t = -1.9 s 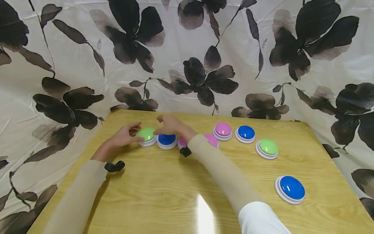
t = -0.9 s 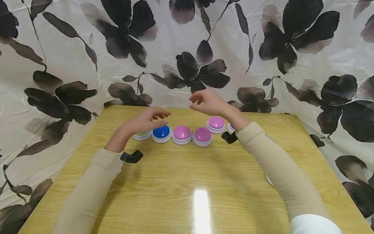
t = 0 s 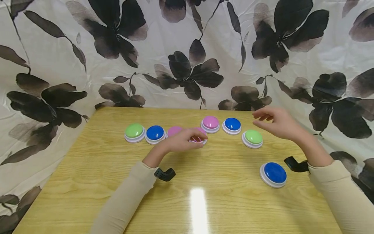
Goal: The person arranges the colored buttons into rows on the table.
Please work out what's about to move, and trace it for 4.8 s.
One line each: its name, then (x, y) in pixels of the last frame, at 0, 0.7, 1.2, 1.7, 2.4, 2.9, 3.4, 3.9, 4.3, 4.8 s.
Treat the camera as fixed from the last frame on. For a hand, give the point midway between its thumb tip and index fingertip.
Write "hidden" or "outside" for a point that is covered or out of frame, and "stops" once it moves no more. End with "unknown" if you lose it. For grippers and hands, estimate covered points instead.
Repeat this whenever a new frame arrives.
blue button with white base: (273, 174) (273, 174) (275, 174) (265, 168) (263, 166) (252, 164) (244, 163) (228, 160) (214, 158) (203, 156)
left hand: (200, 142) (209, 157) (199, 160) (198, 160) (236, 160) (240, 162) (234, 162) (219, 158) (207, 157) (195, 155)
right hand: (246, 120) (272, 161) (267, 171) (260, 166) (259, 166) (249, 164) (241, 164) (226, 160) (212, 157) (200, 156)

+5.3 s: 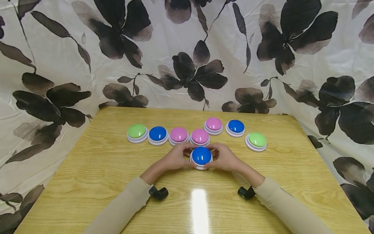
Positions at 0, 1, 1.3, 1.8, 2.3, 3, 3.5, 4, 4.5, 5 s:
green button with white base: (256, 141) (256, 141) (256, 141) (256, 141) (256, 141) (256, 141) (257, 141) (255, 143) (252, 143) (239, 142)
left hand: (193, 155) (193, 156) (193, 156) (200, 142) (226, 137) (241, 140) (244, 140) (245, 144) (242, 142) (229, 141)
right hand: (198, 156) (198, 157) (198, 156) (213, 148) (242, 138) (255, 139) (253, 142) (250, 143) (248, 143) (235, 142)

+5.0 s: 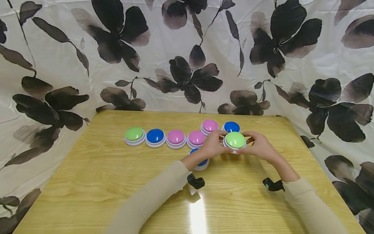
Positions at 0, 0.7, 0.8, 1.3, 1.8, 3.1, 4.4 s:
green button with white base: (235, 142) (211, 144) (208, 145) (189, 147) (177, 149) (175, 155) (175, 157)
left hand: (225, 141) (204, 145) (200, 145) (181, 147) (169, 150) (167, 155) (166, 156)
right hand: (231, 142) (208, 145) (205, 145) (186, 148) (174, 151) (173, 156) (176, 150)

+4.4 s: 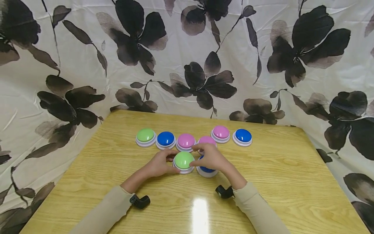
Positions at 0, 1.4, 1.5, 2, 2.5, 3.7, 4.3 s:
pink button with white base: (221, 134) (221, 134) (221, 134) (221, 133) (221, 133) (215, 125) (195, 128)
left hand: (175, 161) (204, 125) (206, 126) (211, 130) (213, 132) (207, 126) (188, 128)
right hand: (185, 156) (217, 121) (218, 123) (219, 130) (218, 133) (210, 126) (190, 130)

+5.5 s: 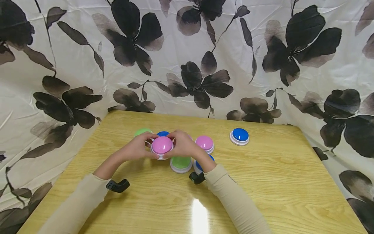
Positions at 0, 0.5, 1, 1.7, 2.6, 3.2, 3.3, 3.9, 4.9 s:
pink button with white base: (162, 146) (159, 152) (158, 156) stops
left hand: (155, 146) (152, 152) (152, 155) (152, 157) (153, 157) (148, 150) (147, 145) (178, 124) (220, 126)
right hand: (159, 148) (156, 153) (155, 156) (155, 158) (155, 158) (163, 140) (170, 133) (206, 121) (237, 125)

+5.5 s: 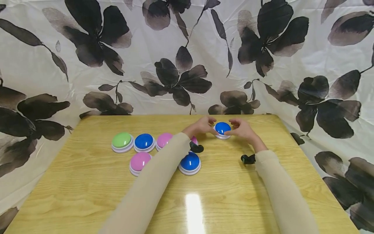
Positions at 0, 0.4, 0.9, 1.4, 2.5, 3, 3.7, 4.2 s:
blue button with white base: (222, 129) (223, 129) (222, 130) (218, 126) (169, 138) (141, 143) (118, 151) (112, 157)
left hand: (211, 126) (214, 128) (214, 129) (209, 126) (163, 134) (137, 141) (113, 149) (107, 155)
right hand: (221, 126) (219, 130) (219, 131) (215, 127) (170, 135) (144, 141) (120, 149) (115, 154)

